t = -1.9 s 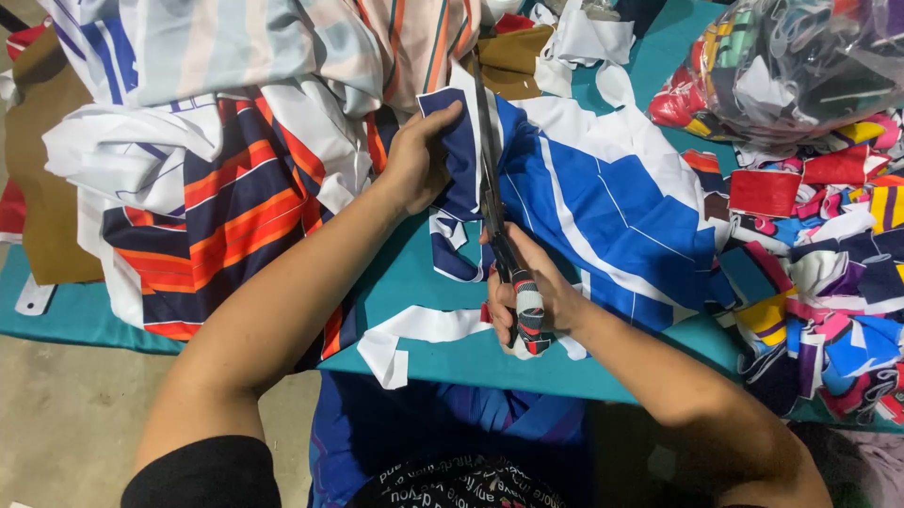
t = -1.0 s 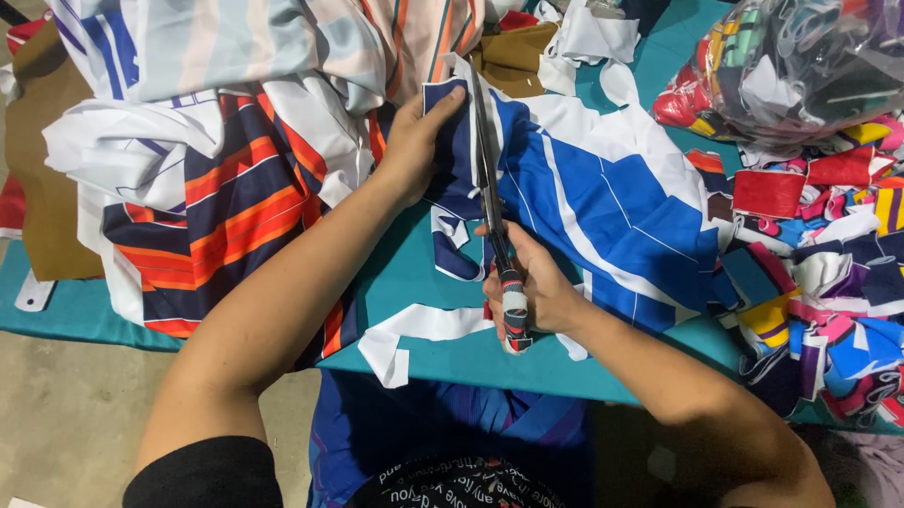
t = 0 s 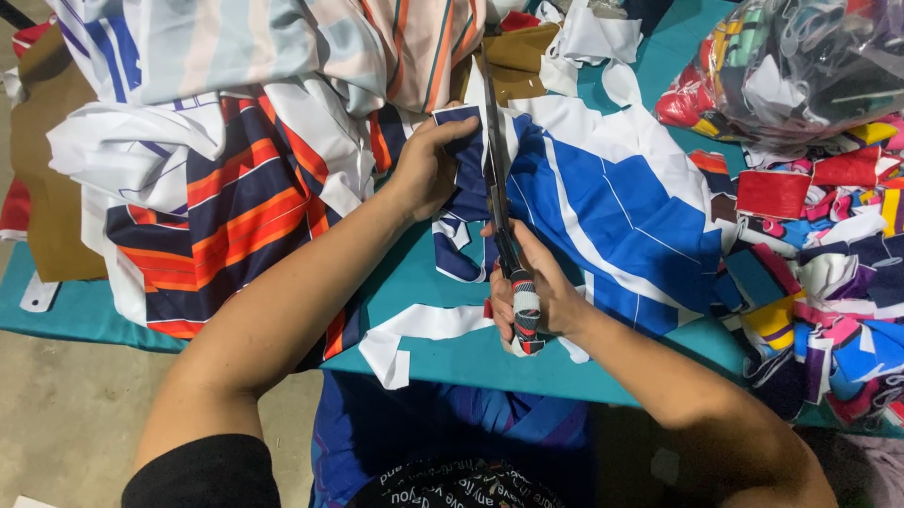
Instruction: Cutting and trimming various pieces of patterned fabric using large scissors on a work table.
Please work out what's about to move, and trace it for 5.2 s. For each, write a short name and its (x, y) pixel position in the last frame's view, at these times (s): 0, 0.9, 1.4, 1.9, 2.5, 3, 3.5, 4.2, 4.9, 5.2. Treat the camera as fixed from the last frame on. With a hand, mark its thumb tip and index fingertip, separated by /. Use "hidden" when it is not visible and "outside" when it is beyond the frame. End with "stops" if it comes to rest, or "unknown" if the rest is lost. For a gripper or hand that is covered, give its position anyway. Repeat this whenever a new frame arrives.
left hand: (480, 117)/(480, 110) (480, 110)/(478, 112) (470, 105)/(456, 113) (465, 106)/(459, 119) (468, 110)/(469, 119) (470, 111)/(474, 120) (472, 104)/(470, 115) (460, 107)/(448, 116) (468, 107)/(486, 103) (482, 129)/(489, 101)
right hand: (492, 287)/(478, 237) (485, 284)/(476, 235) (493, 270)/(476, 232) (493, 269)/(477, 236) (485, 271)/(477, 238) (479, 279)/(474, 240) (477, 272)/(471, 232) (485, 275)/(471, 235) stops

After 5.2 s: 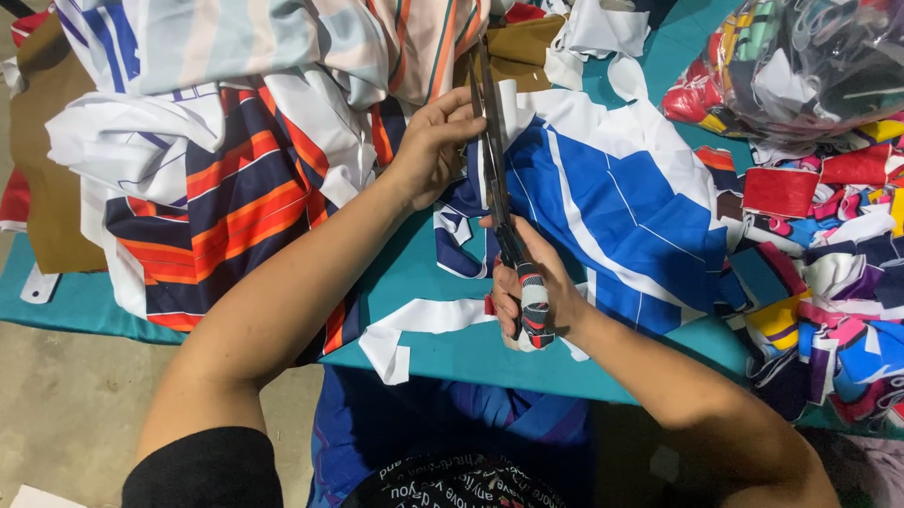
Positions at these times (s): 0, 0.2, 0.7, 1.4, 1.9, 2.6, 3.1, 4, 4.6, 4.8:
large black scissors with wrapped handles: (499, 198) (503, 195) (507, 193) (505, 193) (506, 192) (587, 184) (561, 154) stops
navy fabric strip with white edging: (465, 198) (466, 198) (471, 199) (472, 200) (472, 205) (489, 223) (499, 238) (492, 219) (498, 231) (499, 236)
left hand: (485, 125)/(492, 96) (493, 128)/(497, 96) (488, 119)/(487, 116) (486, 128)/(480, 124) (484, 137)/(481, 132) (514, 156)/(513, 142) (523, 211)/(526, 188) (494, 43)/(492, 48) (505, 197)/(493, 181) (514, 203)/(507, 198)
right hand: (492, 271)/(476, 226) (504, 269)/(482, 220) (503, 257)/(483, 215) (500, 258)/(482, 219) (494, 261)/(487, 220) (603, 260)/(604, 213) (538, 215)/(534, 162) (536, 192)/(532, 193) (752, 245)/(826, 189) (605, 301)/(633, 240)

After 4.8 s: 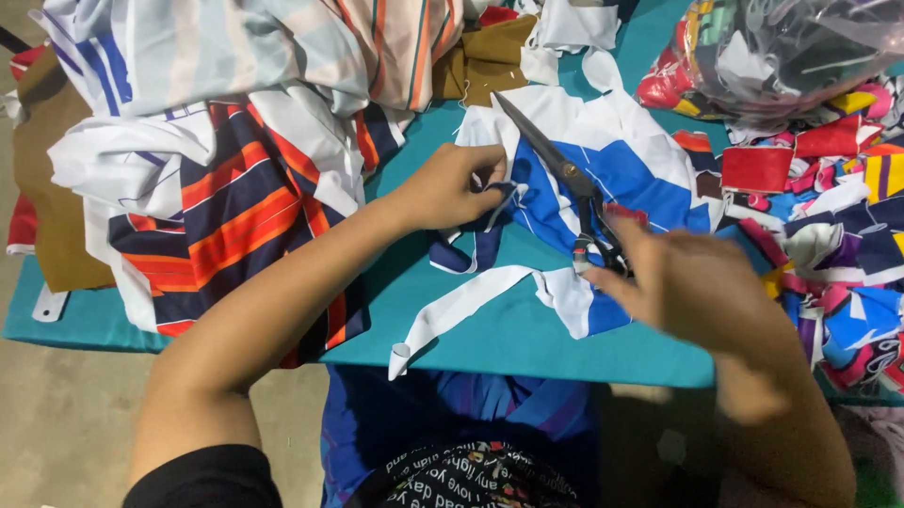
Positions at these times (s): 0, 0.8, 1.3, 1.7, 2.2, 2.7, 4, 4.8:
large black scissors with wrapped handles: (573, 176) (565, 172) (573, 152) (482, 187) (493, 180) (491, 181) (548, 117) (541, 120)
navy fabric strip with white edging: (483, 226) (477, 222) (476, 219) (473, 233) (470, 219) (470, 219) (472, 219) (470, 207)
left hand: (495, 193)/(487, 188) (496, 186)/(505, 182) (492, 178)/(498, 182) (515, 188)/(514, 203) (494, 155)/(490, 164) (488, 151)/(463, 198) (493, 189)/(506, 176) (485, 156)/(488, 159)
right hand: (588, 278)/(611, 219) (552, 170)/(563, 141) (561, 158)/(574, 138) (491, 208)/(485, 174) (569, 242)/(542, 195) (541, 278)/(513, 217) (523, 183)/(547, 156) (526, 175)/(549, 151)

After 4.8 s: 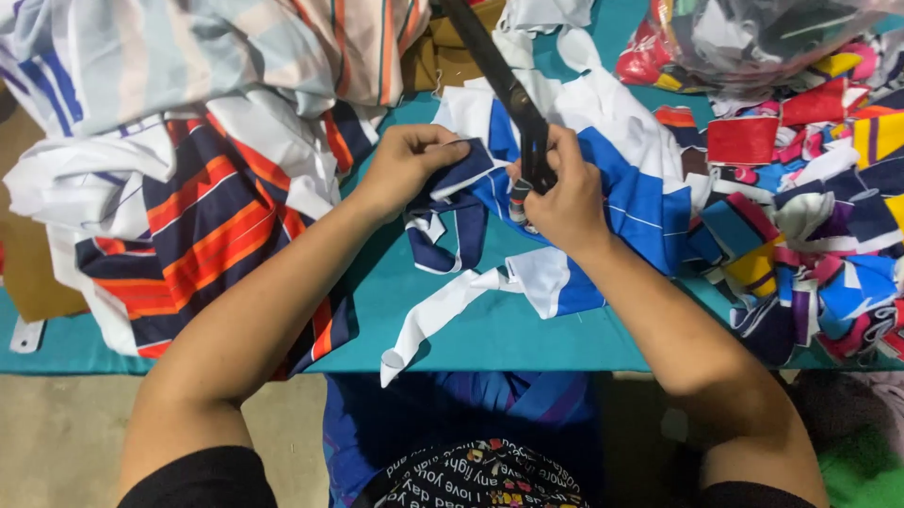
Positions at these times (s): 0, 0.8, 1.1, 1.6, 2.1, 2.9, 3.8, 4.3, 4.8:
large black scissors with wrapped handles: (520, 109) (517, 149) (547, 169) (514, 169) (506, 166) (518, 167) (486, 162) (514, 182) (518, 187)
navy fabric strip with white edging: (455, 202) (422, 185) (419, 183) (420, 184) (418, 183) (418, 184) (423, 186) (438, 198) (437, 198)
left hand: (466, 149)/(470, 151) (396, 90)/(410, 69) (399, 91)/(400, 60) (413, 112)/(409, 55) (417, 95)/(418, 95) (390, 76)/(395, 57) (426, 114)/(428, 105) (452, 151)/(457, 134) (438, 158)/(448, 145)
right hand: (510, 165)/(532, 139) (574, 190)/(509, 168) (616, 191)/(540, 189) (573, 211)/(508, 190) (561, 215)/(500, 195) (583, 196)/(516, 192) (544, 213)/(493, 192) (610, 203)/(508, 211) (607, 224)/(518, 222)

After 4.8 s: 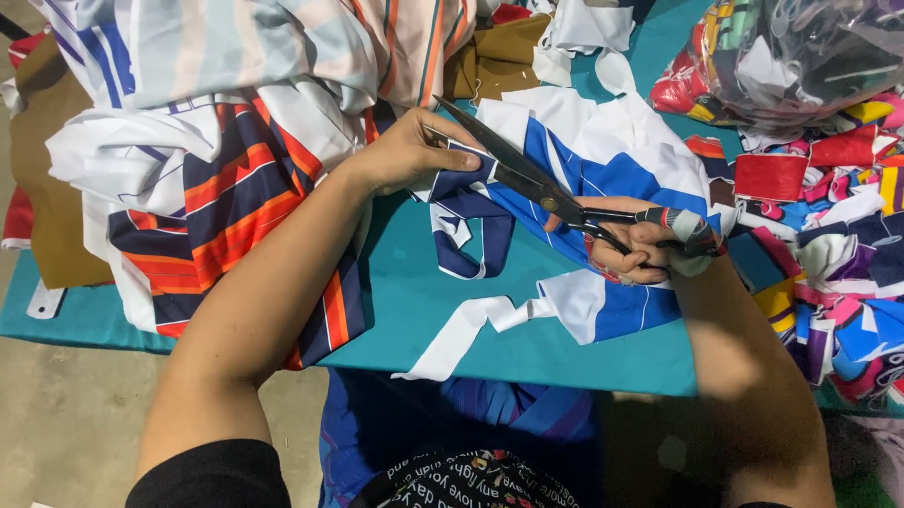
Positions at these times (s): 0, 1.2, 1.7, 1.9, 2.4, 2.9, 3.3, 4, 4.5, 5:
large black scissors with wrapped handles: (552, 202) (549, 204) (549, 207) (553, 209) (572, 145) (556, 154) stops
navy fabric strip with white edging: (470, 205) (471, 206) (473, 206) (474, 206) (474, 206) (473, 207) (472, 207) (476, 209) (497, 239) (496, 230)
left hand: (476, 165)/(487, 154) (488, 184)/(495, 156) (484, 189)/(488, 162) (474, 186)/(479, 161) (479, 161)/(489, 161) (485, 151)/(501, 150) (484, 169)/(495, 128) (489, 167)/(498, 160) (514, 190)/(521, 196) (515, 180)/(519, 182)
right hand: (641, 246)/(548, 236) (625, 241)/(548, 222) (623, 246)/(548, 226) (621, 250)/(553, 228) (555, 212)/(583, 132) (575, 226)/(595, 164) (502, 169)/(497, 153) (582, 96)/(593, 52) (500, 205)/(510, 144) (505, 201)/(519, 212)

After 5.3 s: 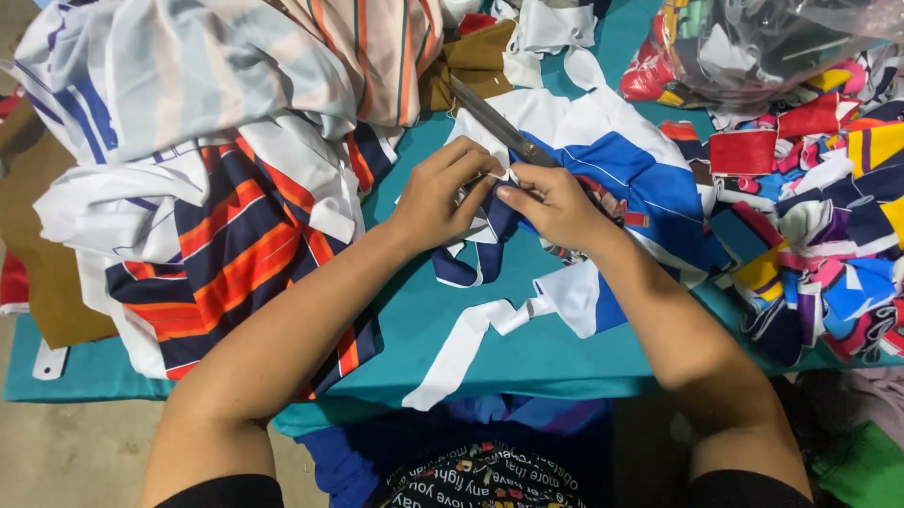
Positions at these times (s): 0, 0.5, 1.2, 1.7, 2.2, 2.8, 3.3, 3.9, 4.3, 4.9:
navy fabric strip with white edging: (489, 226) (491, 225) (489, 216) (489, 222) (493, 222) (492, 224) (491, 226) (499, 220) (493, 206) (494, 245)
left hand: (497, 172)/(501, 174) (492, 167)/(498, 171) (482, 164)/(484, 162) (485, 174)/(483, 167) (483, 181)/(484, 173) (485, 183)/(487, 178) (484, 187)/(485, 180) (484, 172)/(489, 169) (481, 154)/(483, 147) (439, 139)/(442, 138)
right hand: (501, 188)/(527, 213) (503, 192)/(514, 205) (494, 198)/(499, 198) (493, 200)/(493, 194) (503, 190)/(492, 195) (506, 191)/(496, 197) (504, 194)/(497, 201) (507, 191)/(502, 194) (504, 197)/(500, 193) (525, 290)/(493, 236)

